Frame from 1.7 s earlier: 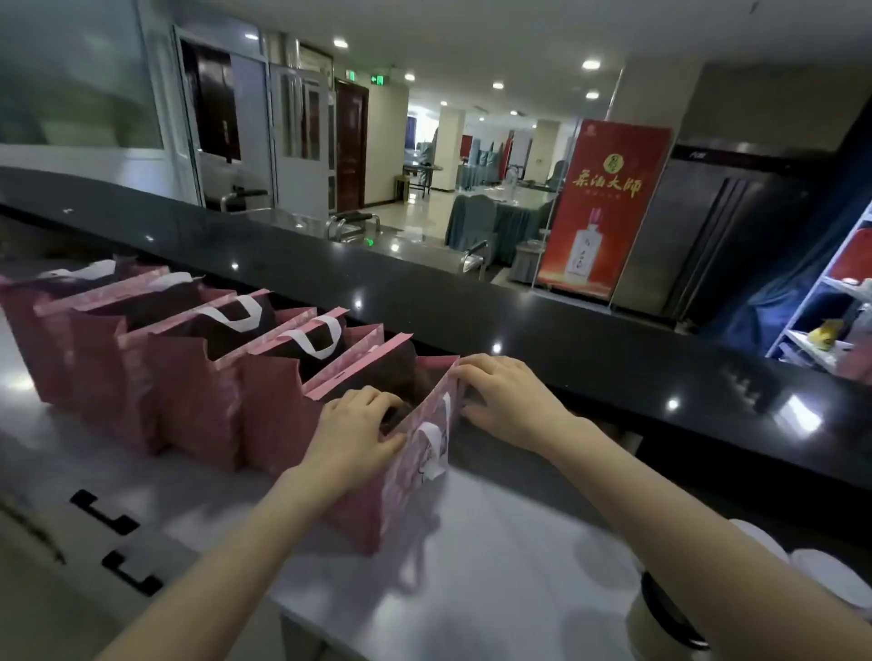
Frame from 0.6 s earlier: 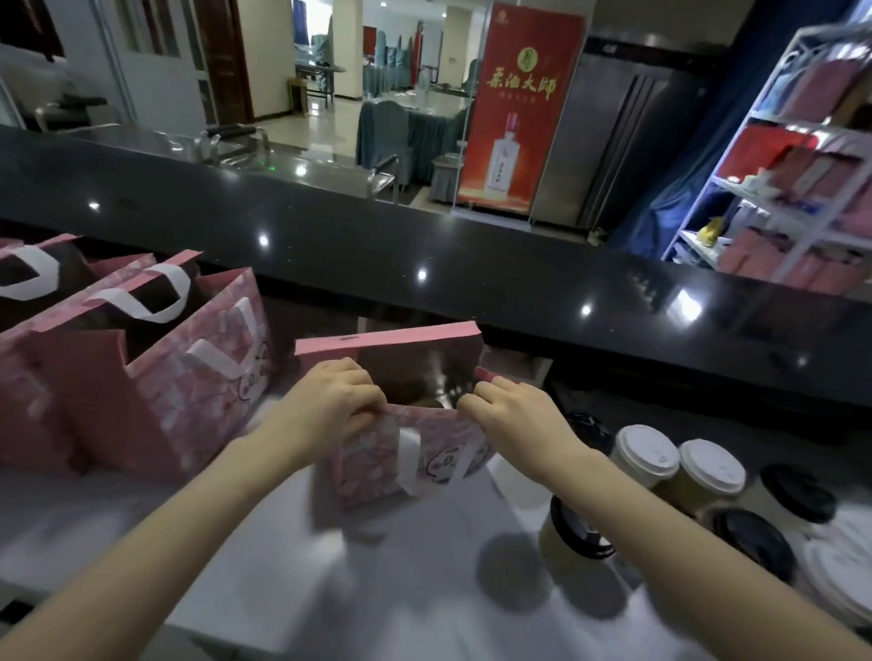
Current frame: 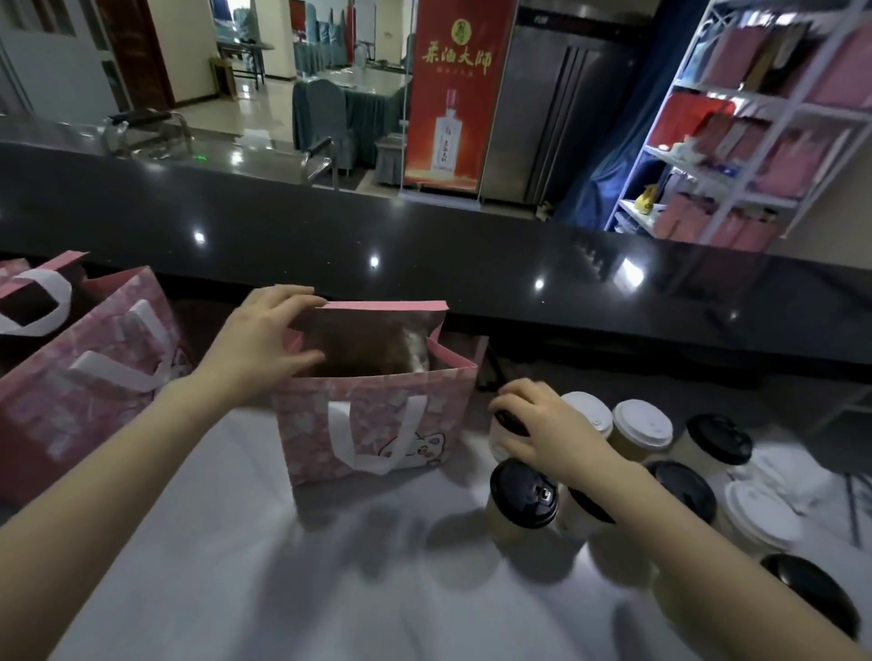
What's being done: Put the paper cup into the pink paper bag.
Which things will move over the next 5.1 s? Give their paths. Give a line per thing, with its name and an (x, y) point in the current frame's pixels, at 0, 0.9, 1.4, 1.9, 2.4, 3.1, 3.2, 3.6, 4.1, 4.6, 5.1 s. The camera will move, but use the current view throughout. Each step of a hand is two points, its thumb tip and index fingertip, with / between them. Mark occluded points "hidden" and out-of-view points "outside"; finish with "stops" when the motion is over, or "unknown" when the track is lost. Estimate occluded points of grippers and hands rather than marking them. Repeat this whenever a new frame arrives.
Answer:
pink paper bag with white handles: (377, 398) (364, 421) (376, 420) (375, 421) (372, 417) (370, 407) (373, 406) (391, 412) (390, 403) (393, 407) (381, 428)
tan paper cup with black lid: (520, 502) (404, 393) (362, 447) (328, 449) (330, 447) (357, 430) stops
white paper cup with black lid: (510, 431) (510, 431) (510, 431) (510, 431) (510, 431) (510, 431) (510, 431) (510, 431) (514, 411) (509, 395) (451, 344)
left hand: (318, 354)/(321, 302) (346, 459)/(336, 336) (321, 438)/(337, 335) (315, 471)/(331, 339) (318, 462)/(330, 331) (355, 426)/(375, 328) (384, 419)/(395, 328) (415, 420)/(425, 331) (373, 407)/(386, 309) (389, 429)/(390, 321) (398, 453)/(390, 332)
right hand: (496, 437)/(489, 402) (408, 426)/(364, 342) (362, 471)/(329, 419) (331, 454)/(300, 402) (332, 460)/(305, 422) (359, 439)/(363, 417) (384, 454)/(389, 428) (476, 418)/(469, 406) (510, 436)/(495, 384) (512, 432)/(494, 370) (457, 395)/(425, 304)

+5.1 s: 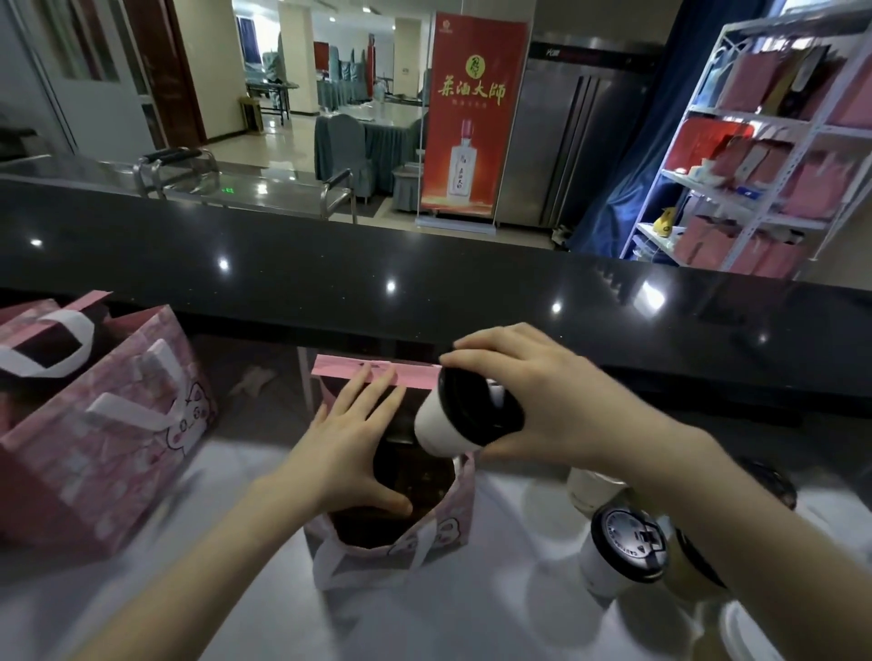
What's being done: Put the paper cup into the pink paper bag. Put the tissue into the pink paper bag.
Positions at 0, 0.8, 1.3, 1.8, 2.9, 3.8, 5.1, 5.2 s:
pink paper bag with white handles: (392, 477) (400, 479) (405, 497) (409, 487) (406, 490) (399, 451) stops
white paper cup with black lid: (463, 409) (458, 488) (434, 497) (418, 503) (416, 472) hidden hidden hidden
white folded tissue: hidden hidden hidden hidden hidden hidden (854, 504) outside
left hand: (409, 504)/(402, 374) (379, 504)/(391, 377) (395, 580)/(405, 409) (383, 547)/(386, 404) (399, 458)/(384, 366) (743, 473)/(738, 472) (852, 495)/(854, 488) outside
right hand: (471, 450)/(437, 353) (460, 510)/(420, 436) (441, 517)/(408, 441) (426, 509)/(408, 453) (470, 449)/(471, 417) (791, 484)/(786, 487) (867, 504)/(868, 492) outside

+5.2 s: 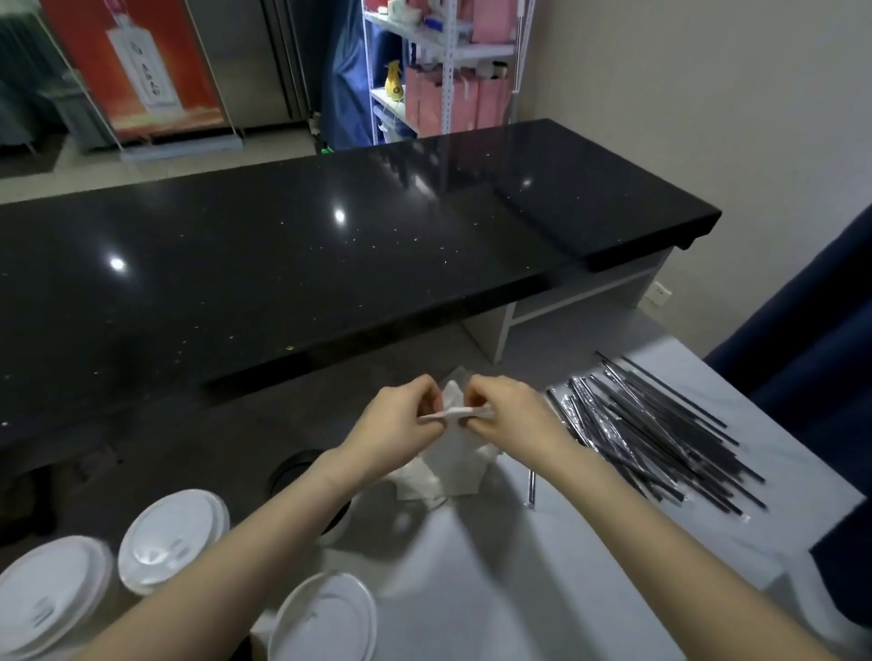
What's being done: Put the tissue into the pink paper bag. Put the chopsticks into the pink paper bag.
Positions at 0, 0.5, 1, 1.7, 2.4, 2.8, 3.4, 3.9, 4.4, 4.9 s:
white folded tissue: (455, 425) (118, 508) hidden hidden hidden hidden hidden hidden hidden hidden
black wrapped chopsticks: hidden hidden hidden hidden hidden hidden (594, 430) (436, 439) outside hidden
left hand: (442, 424)/(437, 415) (131, 470)/(105, 474) unknown
right hand: (466, 420)/(471, 410) (173, 472)/(149, 457) unknown

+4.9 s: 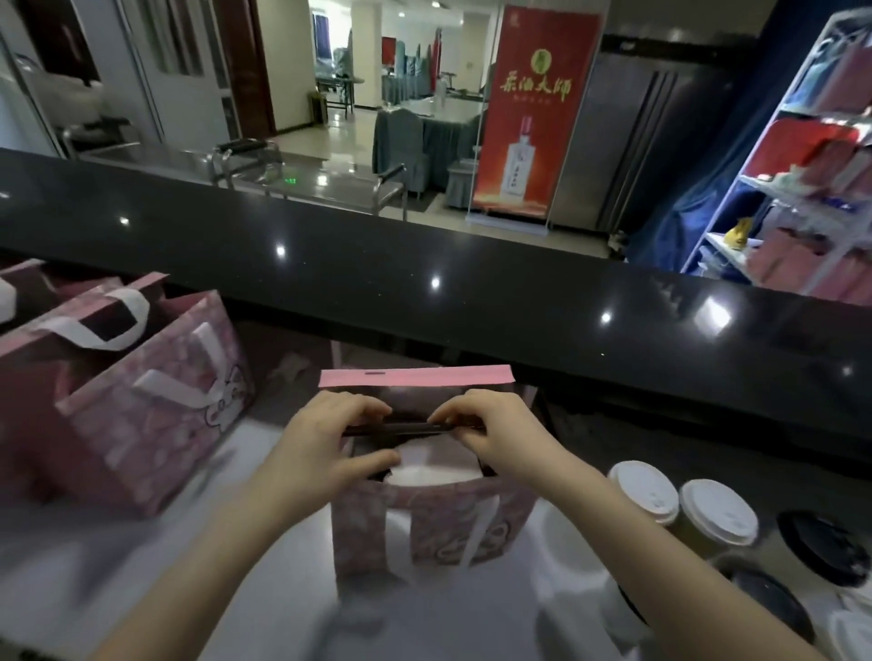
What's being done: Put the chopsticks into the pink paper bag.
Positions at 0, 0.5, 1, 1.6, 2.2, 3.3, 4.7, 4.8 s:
pink paper bag with white handles: (429, 491) (433, 481) (432, 475) (426, 458) (425, 467) (431, 487) (428, 494) (428, 498)
left hand: (397, 458)/(391, 415) (392, 478)/(381, 405) (383, 423)/(381, 351) (379, 400)/(365, 330) (366, 413)/(358, 401) (371, 421)/(376, 394) (351, 443)/(340, 445) (365, 463)/(352, 462)
right hand: (457, 426)/(430, 418) (464, 450)/(446, 419) (510, 452)/(475, 405) (505, 415)/(463, 356) (502, 404)/(491, 380) (485, 424)/(484, 408) (505, 408)/(494, 405) (504, 405)/(495, 388)

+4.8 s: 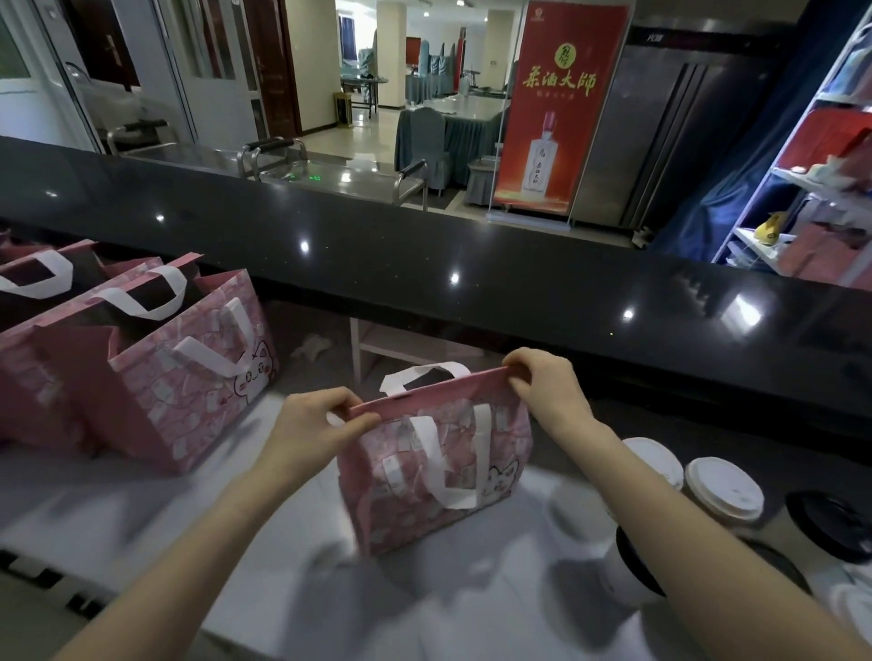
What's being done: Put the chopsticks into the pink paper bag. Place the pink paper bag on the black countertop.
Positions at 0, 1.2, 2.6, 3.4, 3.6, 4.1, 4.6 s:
pink paper bag with white handles: (436, 457) (436, 536) (690, 281) (686, 262) stops
left hand: (378, 421)/(366, 420) outside/(403, 597) (657, 323)/(666, 265) (565, 339)/(568, 331) (431, 398)/(432, 387) (141, 384)/(139, 368) (147, 344)/(143, 342)
right hand: (511, 376)/(502, 361) outside/(507, 608) (725, 339)/(763, 279) (670, 366)/(671, 332) (539, 407)/(523, 388) (242, 363)/(227, 351) (212, 320)/(195, 311)

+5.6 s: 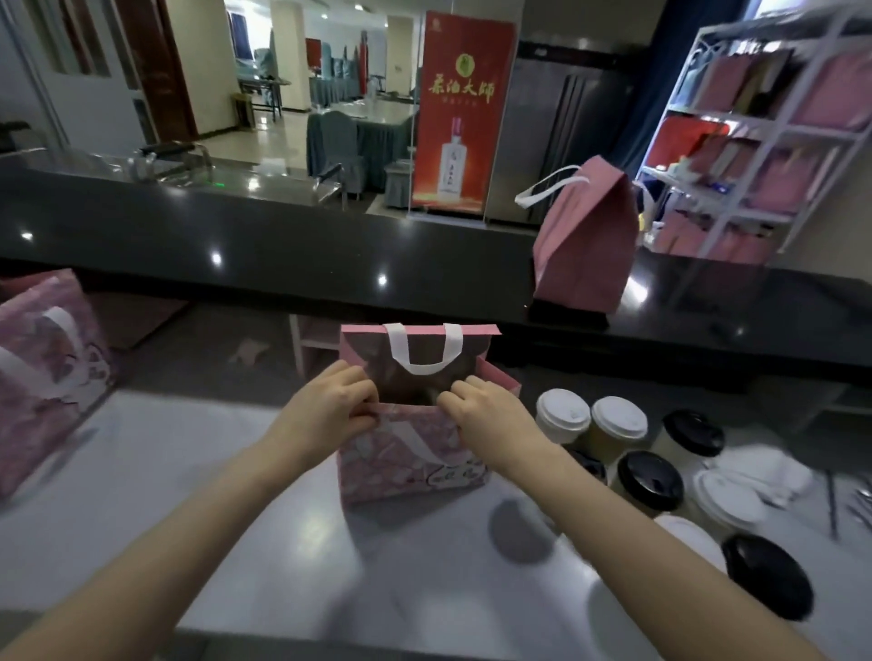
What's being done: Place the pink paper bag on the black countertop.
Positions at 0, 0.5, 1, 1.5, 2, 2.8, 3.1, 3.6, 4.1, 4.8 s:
pink paper bag with white handles: (416, 416) (436, 422) (425, 420) (429, 425) (428, 428) (426, 435) (423, 427) (422, 424) (416, 424) (438, 420)
white paper cup with black lid: (586, 469) (586, 469) (557, 485) (554, 335) (433, 424) (399, 444) (393, 456) (411, 439) (419, 434) (430, 426)
left hand: (376, 424)/(370, 414) (393, 370)/(392, 330) (406, 425)/(414, 350) (427, 447)/(424, 349) (415, 452)/(424, 357) (389, 483)/(403, 361) (391, 468)/(405, 350) (397, 426)/(422, 338) (447, 390)/(461, 346) (469, 422)/(468, 341)
right hand: (467, 417)/(448, 410) (537, 422)/(536, 388) (565, 504)/(546, 439) (562, 370)/(554, 282) (434, 443)/(424, 388) (402, 461)/(391, 406) (405, 466)/(380, 422) (417, 453)/(397, 406) (485, 409)/(503, 406) (559, 428)/(547, 383)

